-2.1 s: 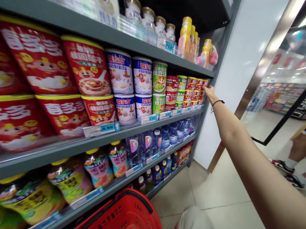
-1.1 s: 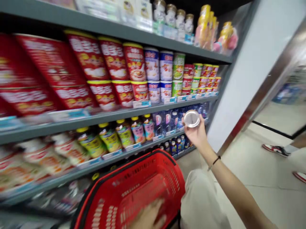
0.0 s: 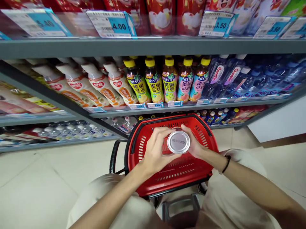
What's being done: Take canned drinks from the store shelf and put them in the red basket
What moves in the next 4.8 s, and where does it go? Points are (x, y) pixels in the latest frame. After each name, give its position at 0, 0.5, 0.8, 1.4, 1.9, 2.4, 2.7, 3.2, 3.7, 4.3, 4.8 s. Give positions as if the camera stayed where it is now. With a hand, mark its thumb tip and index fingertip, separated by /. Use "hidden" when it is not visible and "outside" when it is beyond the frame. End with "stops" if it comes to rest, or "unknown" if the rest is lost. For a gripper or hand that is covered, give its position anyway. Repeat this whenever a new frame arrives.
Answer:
small red can with yellow lid: (178, 141) (178, 142) (171, 133) (168, 131) (166, 129) (163, 130) (163, 128) (169, 133) (175, 139) (178, 128) (178, 130)
left hand: (184, 151)/(175, 133) (183, 151)/(174, 133) (178, 144)/(167, 123) (176, 142)/(162, 127) (169, 138)/(168, 127) (159, 135)/(169, 131) (159, 133)/(168, 130) (178, 141)/(165, 124) (182, 148)/(173, 126) (176, 141)/(172, 124) (177, 144)/(171, 124)
right hand: (180, 125)/(168, 138) (179, 126)/(173, 140) (182, 125)/(176, 137) (183, 130)/(174, 123) (184, 127)/(171, 119) (184, 130)/(172, 121) (184, 130)/(175, 125) (177, 134)/(170, 132) (179, 126)/(170, 132) (177, 136)/(180, 118) (174, 143)/(178, 117)

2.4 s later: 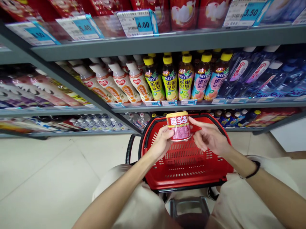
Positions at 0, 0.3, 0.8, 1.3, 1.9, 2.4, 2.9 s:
small red can with yellow lid: (178, 126) (178, 124) (183, 130) (189, 136) (193, 125) (193, 128) (187, 133)
left hand: (175, 130)/(184, 128) (175, 128)/(183, 127) (192, 139)/(180, 121) (197, 147)/(189, 123) (190, 139)/(188, 121) (191, 142)/(186, 121) (196, 148)/(187, 122)
right hand: (200, 128)/(188, 118) (200, 128)/(191, 122) (193, 131)/(184, 129) (194, 124)/(184, 129) (192, 133)/(195, 116) (189, 141)/(194, 114) (211, 117)/(197, 120)

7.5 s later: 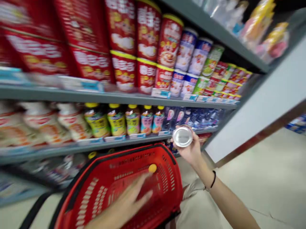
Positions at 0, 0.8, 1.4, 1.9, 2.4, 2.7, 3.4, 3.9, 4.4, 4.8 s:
small red can with yellow lid: (183, 136) (128, 174) (125, 182) (125, 179) (128, 173) (125, 164) (127, 166) (123, 168) (124, 172) (129, 170)
left hand: (149, 188)/(151, 167) (131, 183)/(128, 163) (132, 193)/(131, 162) (133, 189)/(127, 166) (131, 183)/(128, 166) (130, 175)/(123, 158) (127, 170)/(127, 163) (115, 163)/(130, 166) (117, 167)/(133, 177) (132, 184)/(132, 166)
right hand: (189, 131)/(179, 125) (136, 161)/(130, 166) (130, 167)/(132, 197) (133, 163)/(131, 165) (134, 156)/(132, 170) (139, 155)/(133, 153) (137, 158)/(133, 156) (133, 161)/(128, 158) (131, 167)/(127, 161) (129, 178)/(129, 157)

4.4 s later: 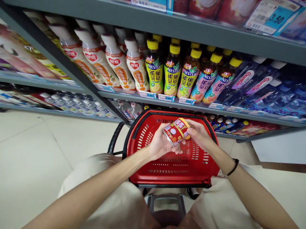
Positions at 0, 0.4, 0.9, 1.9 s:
small red can with yellow lid: (177, 131) (181, 131) (179, 138) (190, 137)
left hand: (171, 123)/(183, 139) (182, 145)/(182, 128) (179, 141)/(184, 126) (191, 148)/(187, 122)
right hand: (185, 129)/(179, 121) (182, 139)/(183, 118) (179, 148)/(181, 137) (192, 127)/(184, 130)

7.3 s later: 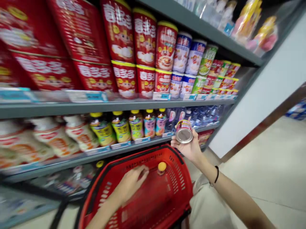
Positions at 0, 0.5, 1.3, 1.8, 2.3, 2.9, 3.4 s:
small red can with yellow lid: (184, 132) (144, 165) (144, 166) (145, 172) (138, 167) (140, 171) (136, 160)
left hand: (147, 171)/(150, 172) (140, 161)/(141, 154) (148, 174)/(147, 156) (148, 178)/(142, 165) (148, 169)/(138, 160) (149, 173)/(143, 159) (136, 159)/(132, 159)
right hand: (192, 125)/(176, 131) (145, 154)/(137, 167) (145, 156)/(143, 159) (143, 159)/(144, 170) (146, 161)/(142, 162) (144, 161)/(142, 162) (148, 155)/(147, 161)

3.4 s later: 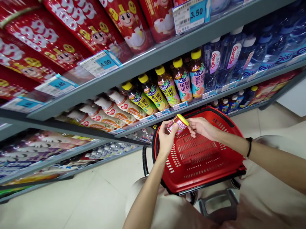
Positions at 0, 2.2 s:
small red can with yellow lid: (177, 125) (199, 127)
left hand: (178, 124)/(174, 124) (205, 127)/(199, 125)
right hand: (189, 120)/(189, 125) (211, 116)/(211, 115)

